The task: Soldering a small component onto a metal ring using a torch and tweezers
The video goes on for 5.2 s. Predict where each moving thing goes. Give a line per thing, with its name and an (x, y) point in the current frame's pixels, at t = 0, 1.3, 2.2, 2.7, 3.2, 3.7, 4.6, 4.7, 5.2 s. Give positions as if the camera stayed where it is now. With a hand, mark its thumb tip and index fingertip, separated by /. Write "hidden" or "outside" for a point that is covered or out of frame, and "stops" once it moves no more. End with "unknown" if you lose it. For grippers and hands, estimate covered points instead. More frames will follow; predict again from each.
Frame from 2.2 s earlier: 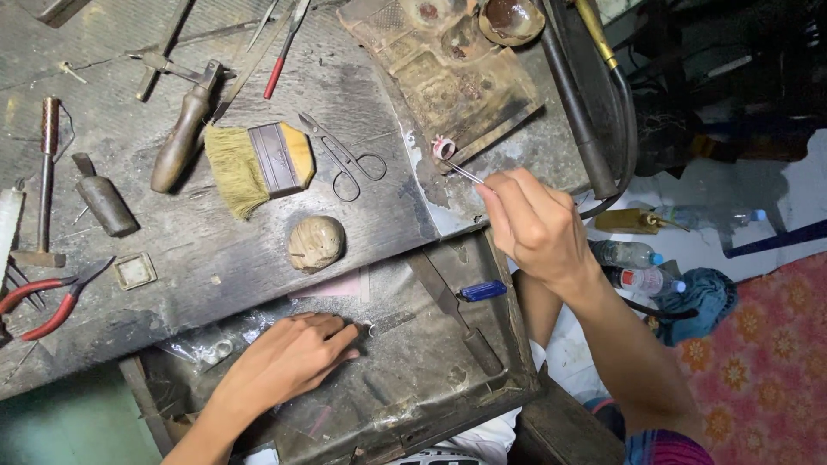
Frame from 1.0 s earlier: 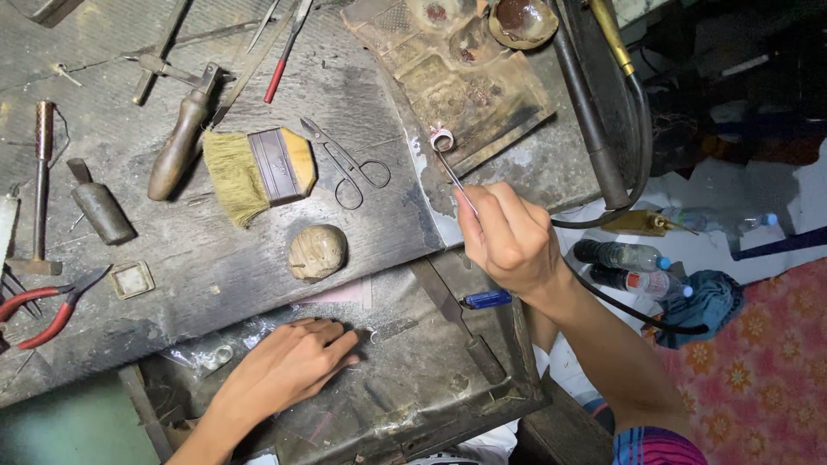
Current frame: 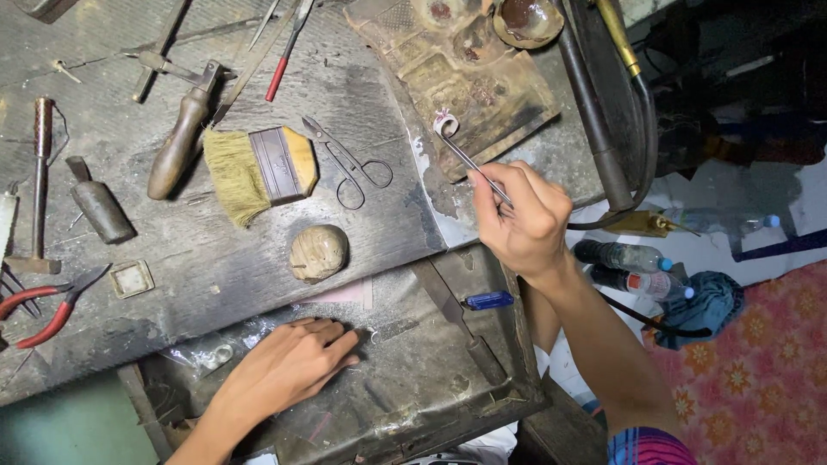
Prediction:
silver ring with setting: (446, 124) (458, 137) (458, 137) (465, 137) (473, 142) (481, 168) (329, 313) (319, 317) (300, 323)
metal tweezers: (476, 169) (486, 177) (485, 177) (500, 166) (509, 160) (518, 173) (367, 279) (356, 284) (339, 291)
left hand: (356, 354)/(340, 350) (358, 357)/(336, 353) (356, 355)/(339, 351) (357, 357)/(341, 348) (357, 357)/(340, 349) (355, 355)/(336, 351) (335, 370)/(410, 348) (341, 372)/(411, 353) (342, 381)/(409, 363)
right hand: (474, 172)/(482, 173) (491, 180)/(494, 185) (490, 181)/(491, 185) (511, 167)/(509, 172) (525, 159)/(517, 164) (517, 167)/(515, 172) (360, 272)/(362, 273) (352, 279)/(358, 277) (335, 294)/(342, 284)

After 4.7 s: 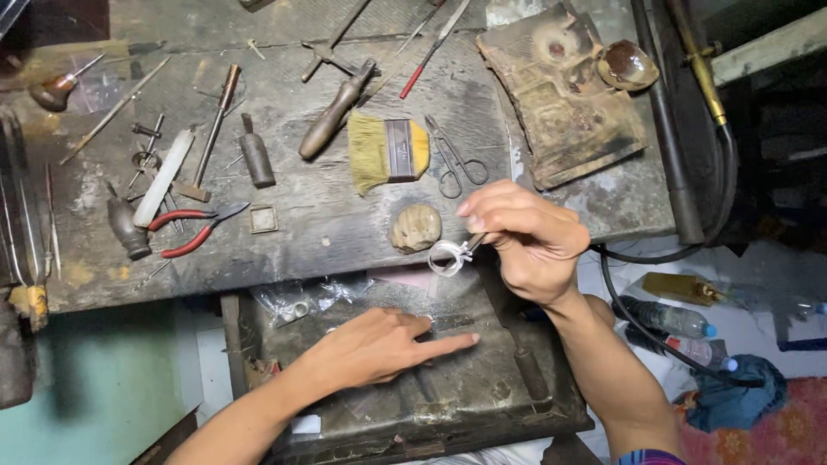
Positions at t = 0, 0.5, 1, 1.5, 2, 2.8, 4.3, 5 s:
silver ring with setting: (447, 257) (432, 258) (436, 250) (443, 202) (578, 130) (566, 119) (551, 162) (553, 164)
metal tweezers: (481, 236) (467, 239) (471, 236) (488, 218) (583, 178) (606, 156) (568, 212) (586, 204)
right hand: (483, 229)/(479, 233) (467, 238)/(466, 236) (470, 236)/(468, 234) (492, 220)/(490, 219) (579, 175)/(583, 180) (604, 157)/(610, 159) (565, 209)/(571, 214) (581, 208)/(588, 205)

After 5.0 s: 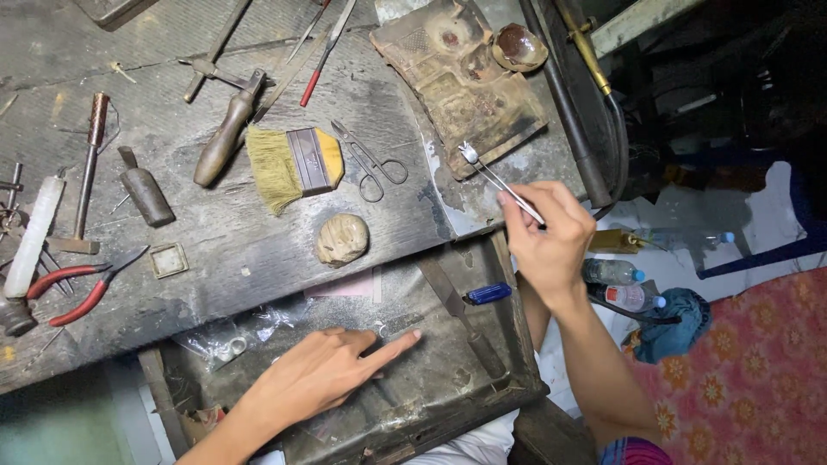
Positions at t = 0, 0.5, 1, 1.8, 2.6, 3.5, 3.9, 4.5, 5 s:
silver ring with setting: (469, 154) (466, 154) (476, 150) (295, 203) (299, 209) (343, 204) (348, 202) (460, 124) (475, 116)
metal tweezers: (507, 189) (515, 166) (507, 166) (348, 210) (350, 216) (392, 213) (397, 211) (481, 156) (485, 152)
left hand: (346, 362)/(415, 329) (351, 362)/(415, 328) (347, 361)/(415, 328) (353, 362)/(415, 334) (365, 367)/(415, 335) (346, 361)/(412, 329) (342, 360)/(411, 329) (370, 370)/(410, 327) (371, 365)/(410, 325)
right hand: (502, 193)/(508, 189) (519, 168)/(520, 162) (512, 164)/(513, 166) (361, 200)/(365, 204) (363, 207)/(372, 206) (404, 202)/(412, 206) (407, 201)/(415, 206) (479, 154)/(487, 158) (486, 154)/(494, 179)

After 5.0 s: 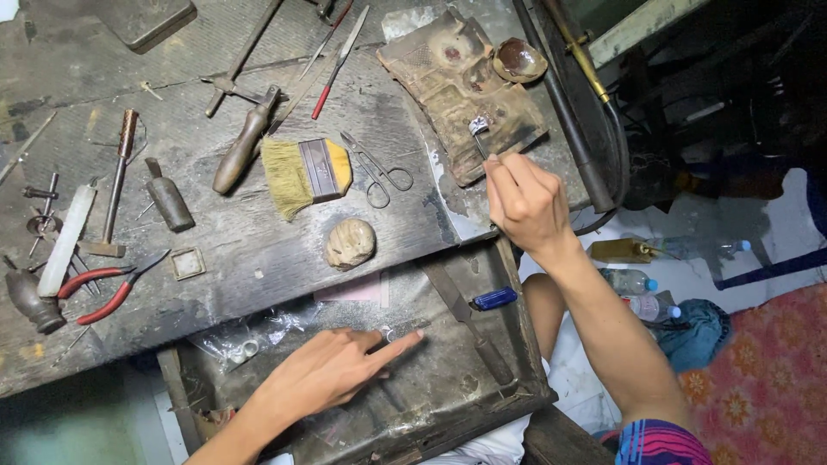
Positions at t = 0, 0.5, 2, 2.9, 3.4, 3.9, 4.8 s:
silver ring with setting: (478, 125) (476, 123) (468, 119) (469, 117) (455, 137) (384, 221) (409, 209)
metal tweezers: (488, 159) (492, 154) (486, 158) (524, 113) (494, 145) (436, 228) (452, 218)
left hand: (380, 368)/(418, 329) (378, 368)/(417, 330) (379, 370)/(417, 329) (380, 366)/(414, 327) (383, 367)/(415, 325) (354, 363)/(414, 331) (348, 365)/(416, 330)
right hand: (490, 161)/(498, 184) (497, 155)/(495, 154) (484, 162)/(489, 156) (522, 116)/(525, 105) (506, 137)/(502, 144) (441, 211)/(450, 216) (462, 199)/(462, 209)

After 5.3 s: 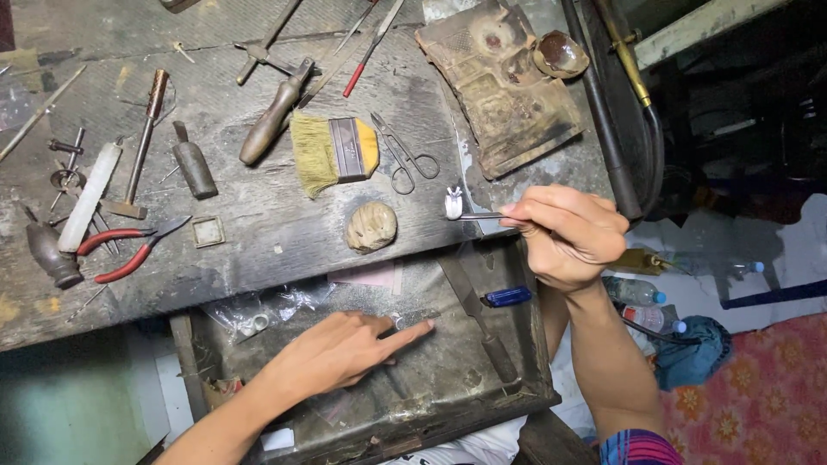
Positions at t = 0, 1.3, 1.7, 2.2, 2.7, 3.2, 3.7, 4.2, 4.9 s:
silver ring with setting: (454, 204) (468, 232) (470, 228) (471, 214) (500, 135) (498, 144) (482, 191) (440, 227) (479, 158)
metal tweezers: (496, 216) (510, 247) (511, 242) (512, 230) (522, 164) (515, 173) (505, 218) (469, 248) (503, 190)
left hand: (374, 351)/(426, 316) (355, 346)/(427, 318) (358, 347)/(427, 318) (361, 346)/(429, 316) (390, 355)/(427, 317) (389, 352)/(428, 317) (376, 348)/(427, 317) (357, 347)/(429, 318) (357, 351)/(428, 318)
right hand: (504, 203)/(508, 210) (544, 235)/(531, 238) (532, 224)/(529, 237) (539, 213)/(525, 228) (531, 175)/(525, 170) (521, 186)/(523, 191) (507, 219)/(510, 221) (473, 246)/(480, 252) (518, 192)/(519, 210)

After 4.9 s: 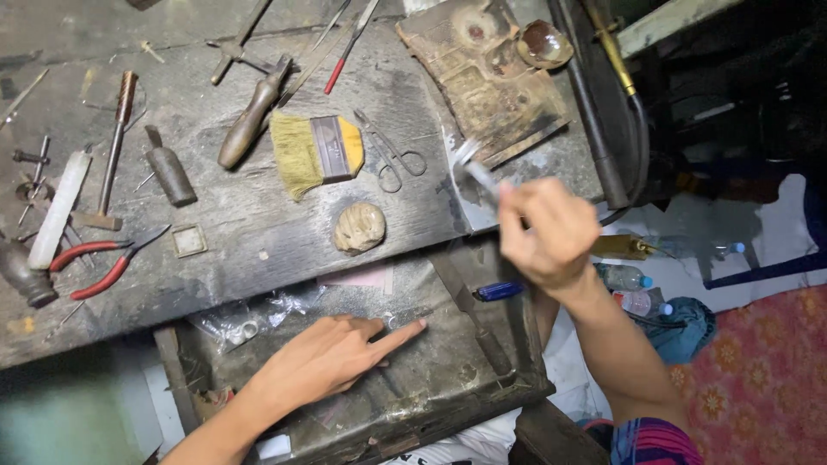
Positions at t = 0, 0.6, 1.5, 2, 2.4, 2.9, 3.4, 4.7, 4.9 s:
silver ring with setting: (465, 152) (495, 99) (491, 95) (486, 130) (492, 149) (499, 106) (501, 97) (498, 123) (494, 146)
metal tweezers: (491, 185) (518, 135) (518, 126) (519, 161) (519, 188) (519, 155) (556, 129) (531, 145) (532, 157)
left hand: (350, 353)/(421, 316) (352, 347)/(420, 317) (373, 356)/(419, 318) (374, 357)/(419, 319) (369, 354)/(421, 321) (368, 353)/(421, 319) (359, 354)/(421, 319) (376, 356)/(420, 320) (383, 360)/(420, 319)
right hand: (506, 186)/(508, 204) (513, 139)/(521, 132) (522, 127)/(522, 145) (521, 161)/(523, 163) (516, 187)/(520, 189) (514, 149)/(516, 152) (555, 132)/(557, 133) (542, 144)/(543, 151) (550, 154)/(544, 157)

